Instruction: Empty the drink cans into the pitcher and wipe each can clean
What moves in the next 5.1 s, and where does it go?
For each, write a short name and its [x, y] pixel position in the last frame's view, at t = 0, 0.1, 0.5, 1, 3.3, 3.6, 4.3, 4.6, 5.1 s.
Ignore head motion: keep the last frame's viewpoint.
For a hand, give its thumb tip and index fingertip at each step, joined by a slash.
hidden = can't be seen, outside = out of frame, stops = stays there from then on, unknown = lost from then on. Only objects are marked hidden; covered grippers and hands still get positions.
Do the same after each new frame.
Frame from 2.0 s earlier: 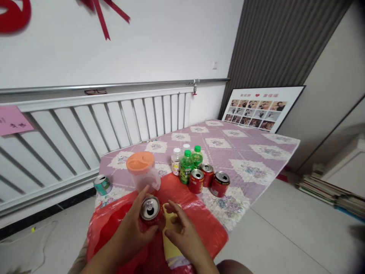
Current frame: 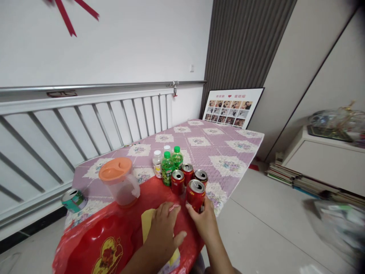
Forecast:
red drink can: [195, 196] [195, 195] [195, 190] [190, 190] stops
teal drink can: [74, 200] [74, 200] [74, 200] [74, 200] [80, 194] [77, 195] [92, 227] [101, 232] [105, 237]
left hand: [181, 233]/[179, 207] [181, 241]/[179, 215] [181, 242]/[181, 222] [181, 242]/[181, 223] [84, 198]/[73, 190] [82, 196]/[72, 191] [95, 236]/[92, 214] [103, 244]/[98, 221] [106, 251]/[103, 220]

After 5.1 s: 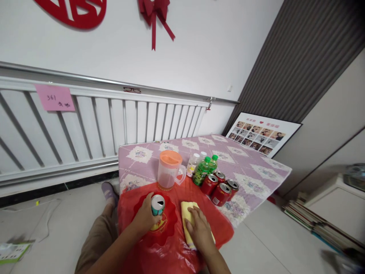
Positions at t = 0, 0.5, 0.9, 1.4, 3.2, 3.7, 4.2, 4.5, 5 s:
clear pitcher with orange lid: [169, 170] [169, 170] [169, 170] [169, 170] [184, 186] [181, 188] [178, 190] stops
right hand: [189, 218]/[188, 209] [189, 218]/[189, 209] [189, 192]/[189, 187] [186, 165]/[181, 168] [190, 166]/[197, 174] [182, 171]/[191, 177] [178, 175]/[186, 179] [176, 175]/[185, 179] [174, 175]/[182, 179]

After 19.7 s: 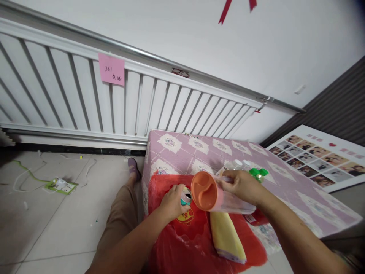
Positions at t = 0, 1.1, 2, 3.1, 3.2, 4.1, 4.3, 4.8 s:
clear pitcher with orange lid: [222, 196] [205, 164] [201, 165] stops
folded yellow cloth: [227, 237] [227, 237] [229, 233] [249, 248] [244, 245] [206, 219] [204, 221] [208, 223]
left hand: [188, 208]/[187, 190] [185, 208]/[188, 191] [185, 208]/[182, 184] [183, 208]/[179, 187] [181, 207]/[179, 188] [182, 205]/[184, 190] [181, 205]/[186, 191] [180, 205]/[190, 191]
right hand: [219, 182]/[225, 186] [225, 160]/[214, 167] [222, 219]/[227, 211] [242, 237]/[235, 227] unknown

